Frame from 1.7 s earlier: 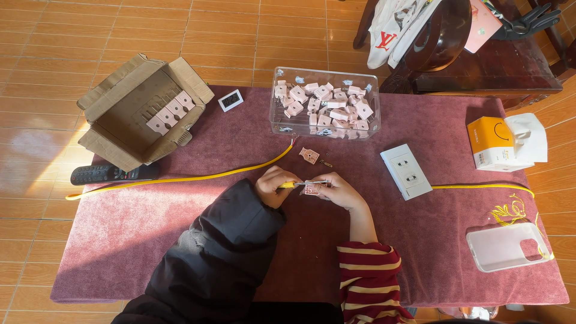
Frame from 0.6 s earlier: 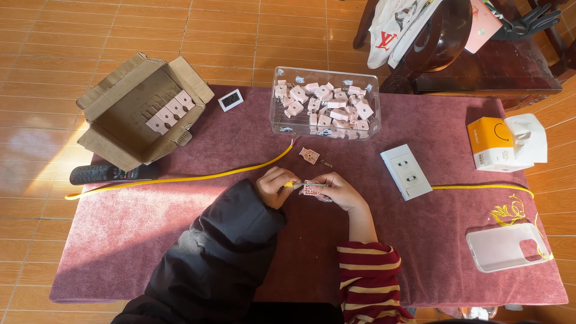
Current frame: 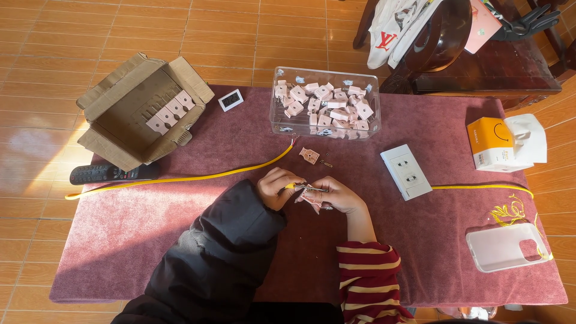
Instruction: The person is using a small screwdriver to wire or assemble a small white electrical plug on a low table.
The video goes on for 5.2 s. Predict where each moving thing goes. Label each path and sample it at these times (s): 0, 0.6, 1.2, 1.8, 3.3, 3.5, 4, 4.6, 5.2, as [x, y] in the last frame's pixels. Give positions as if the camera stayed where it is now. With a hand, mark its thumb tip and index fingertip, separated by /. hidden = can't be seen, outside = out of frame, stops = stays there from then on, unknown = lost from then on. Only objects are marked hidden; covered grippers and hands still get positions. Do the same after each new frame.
yellow-handled screwdriver: [295, 185] [288, 166] [295, 177] [295, 177] [296, 172] [295, 170] [294, 183] [291, 177] [291, 183]
pale pink plug body with prongs: [312, 195] [325, 164] [329, 160] [328, 160] [333, 163] [350, 161] [337, 164] [320, 173] [322, 173]
left hand: [298, 187]/[302, 183] [291, 172]/[289, 155] [294, 180]/[296, 175] [294, 179]/[296, 175] [295, 172]/[298, 164] [293, 170]/[296, 164] [299, 180]/[295, 172] [292, 173]/[294, 169] [294, 175]/[296, 173]
right hand: [305, 193]/[317, 205] [321, 164]/[319, 166] [325, 160]/[325, 161] [325, 162]/[324, 159] [331, 164]/[331, 164] [349, 153]/[339, 160] [339, 157]/[331, 166] [319, 168]/[314, 177] [324, 167]/[316, 177]

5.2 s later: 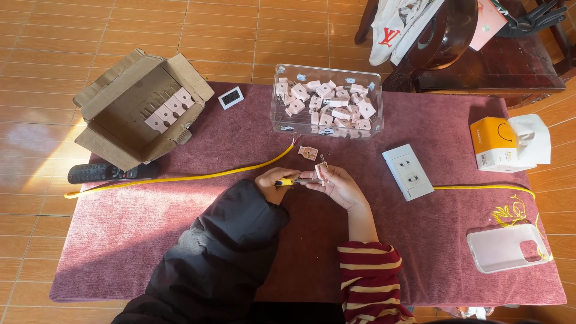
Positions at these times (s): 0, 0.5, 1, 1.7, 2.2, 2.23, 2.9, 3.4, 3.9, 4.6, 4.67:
yellow-handled screwdriver: [290, 182] [285, 186] [287, 187] [287, 172] [297, 176] [297, 176] [294, 174] [294, 172] [294, 171] [277, 161] [278, 161]
pale pink plug body with prongs: [321, 172] [312, 186] [311, 189] [308, 184] [334, 157] [333, 157] [329, 159] [328, 159] [329, 160] [325, 163] [323, 164]
left hand: [293, 174]/[295, 172] [298, 178]/[297, 180] [301, 179]/[300, 179] [297, 175]/[293, 171] [300, 178]/[298, 173] [299, 178]/[298, 173] [291, 171]/[295, 174] [293, 170]/[293, 162] [291, 168]/[294, 164] [277, 161]/[286, 160] [278, 160]/[287, 162]
right hand: [324, 166]/[315, 176] [309, 176]/[313, 194] [307, 184]/[312, 197] [304, 183]/[308, 194] [327, 158]/[327, 159] [327, 158]/[327, 159] [325, 161]/[326, 158] [325, 163]/[326, 158] [326, 164]/[326, 161] [321, 160]/[318, 165] [318, 161]/[314, 167]

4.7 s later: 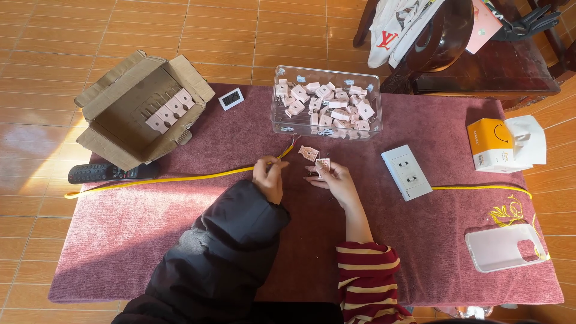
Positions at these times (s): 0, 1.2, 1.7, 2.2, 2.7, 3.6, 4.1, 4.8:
pale pink plug body with prongs: [322, 166] [319, 168] [310, 177] [308, 182] [309, 184] [326, 160] [325, 163] [322, 168]
pale pink plug cover: [309, 153] [309, 153] [309, 153] [309, 153] [309, 153] [309, 152] [303, 164] [302, 180]
left hand: [278, 162]/[287, 163] [298, 179]/[303, 174] [297, 178]/[300, 176] [298, 178]/[301, 177] [298, 179]/[301, 178] [294, 171]/[294, 166] [291, 168]/[291, 161] [303, 178]/[298, 174]
right hand: [317, 163]/[314, 168] [316, 166]/[309, 167] [304, 178]/[308, 188] [301, 185]/[309, 193] [304, 181]/[314, 195] [328, 152]/[319, 157] [326, 159]/[318, 166] [325, 162]/[314, 172]

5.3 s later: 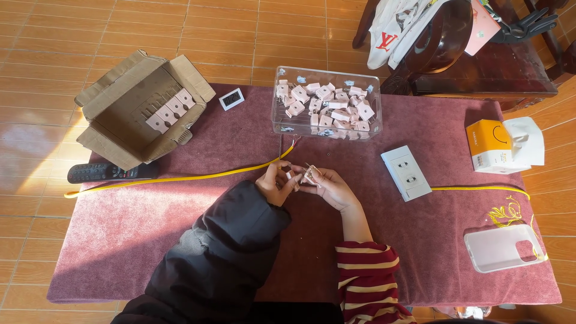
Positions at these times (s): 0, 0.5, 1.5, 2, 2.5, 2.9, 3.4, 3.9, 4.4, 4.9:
yellow-handled screwdriver: [281, 155] [281, 155] [281, 155] [281, 155] [281, 155] [281, 155] [278, 164] [294, 167] [295, 180] [300, 187]
pale pink plug body with prongs: [312, 175] [311, 174] [304, 173] [302, 172] [301, 188] [296, 185] [343, 153] [361, 151] [354, 152] [355, 152]
pale pink plug cover: [291, 176] [299, 176] [300, 175] [302, 173] [301, 190] [296, 185] [343, 153] [361, 151] [354, 152] [355, 152]
left hand: [299, 174]/[288, 164] [305, 183]/[300, 170] [309, 185]/[299, 171] [303, 180]/[292, 158] [302, 185]/[297, 174] [295, 173]/[291, 171] [276, 172]/[273, 156] [306, 195]/[302, 174] [304, 190]/[294, 170] [304, 189]/[299, 182]
right hand: [313, 168]/[305, 181] [313, 169]/[307, 177] [313, 169]/[302, 172] [306, 176]/[300, 173] [307, 181]/[302, 189] [301, 191]/[300, 181] [342, 156]/[343, 153] [362, 156]/[360, 154] [357, 155]/[353, 155] [355, 153]/[352, 155]

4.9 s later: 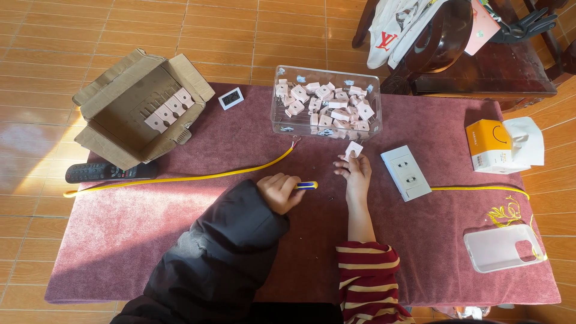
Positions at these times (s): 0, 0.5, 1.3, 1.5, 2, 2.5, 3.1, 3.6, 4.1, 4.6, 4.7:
yellow-handled screwdriver: [300, 185] [306, 192] [293, 172] [291, 171] [288, 169] [287, 170] [288, 170] [290, 173] [288, 170] [281, 168] [283, 168]
pale pink plug body with prongs: [354, 150] [346, 149] [325, 155] [324, 157] [323, 158] [323, 159] [322, 158] [339, 152] [330, 157] [324, 163] [323, 163]
pale pink plug cover: [354, 150] [346, 149] [325, 155] [324, 157] [323, 158] [323, 159] [322, 158] [339, 152] [330, 157] [324, 163] [323, 163]
left hand: [303, 188]/[298, 181] [306, 191]/[305, 189] [292, 177]/[288, 173] [290, 174]/[285, 170] [285, 171]/[282, 168] [284, 171]/[280, 168] [287, 171]/[282, 169] [291, 173]/[287, 172] [289, 170]/[285, 169] [279, 165]/[276, 164] [280, 165]/[277, 165]
right hand: [354, 152]/[351, 154] [343, 153]/[344, 150] [325, 163]/[327, 158] [325, 166]/[324, 160] [326, 166]/[324, 161] [325, 167]/[324, 161] [324, 167]/[324, 160] [338, 157]/[337, 153] [330, 163]/[330, 159] [325, 171]/[322, 163] [325, 171]/[322, 163]

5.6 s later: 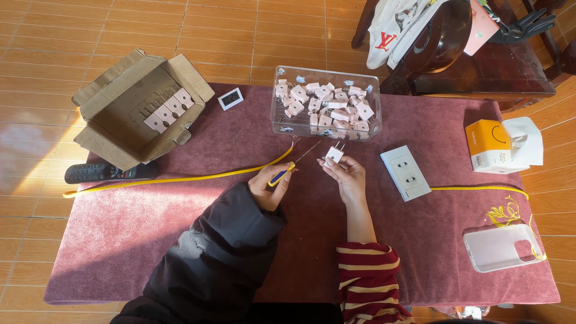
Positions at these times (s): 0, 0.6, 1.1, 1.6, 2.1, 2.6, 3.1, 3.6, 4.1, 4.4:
yellow-handled screwdriver: [290, 167] [279, 157] [269, 169] [276, 173] [274, 172] [284, 180] [281, 162] [289, 175] [294, 169] [292, 170]
pale pink plug body with prongs: [334, 156] [316, 165] [310, 168] [295, 174] [294, 173] [296, 174] [329, 157] [323, 157] stops
pale pink plug cover: [334, 156] [316, 165] [310, 168] [295, 174] [294, 173] [296, 174] [329, 157] [323, 157] stops
left hand: [290, 173]/[290, 167] [276, 161]/[276, 158] [285, 166]/[282, 166] [295, 175]/[293, 170] [295, 175]/[290, 175] [299, 178]/[289, 174] [285, 165]/[282, 158] [291, 177]/[291, 173] [292, 172]/[295, 170] [287, 171]/[292, 170]
right hand: [329, 162]/[333, 159] [313, 173]/[314, 166] [308, 176]/[310, 170] [297, 183]/[298, 172] [296, 183]/[298, 166] [297, 185]/[298, 173] [324, 162]/[329, 162] [318, 166]/[323, 163] [320, 165]/[328, 161] [320, 164]/[328, 159]

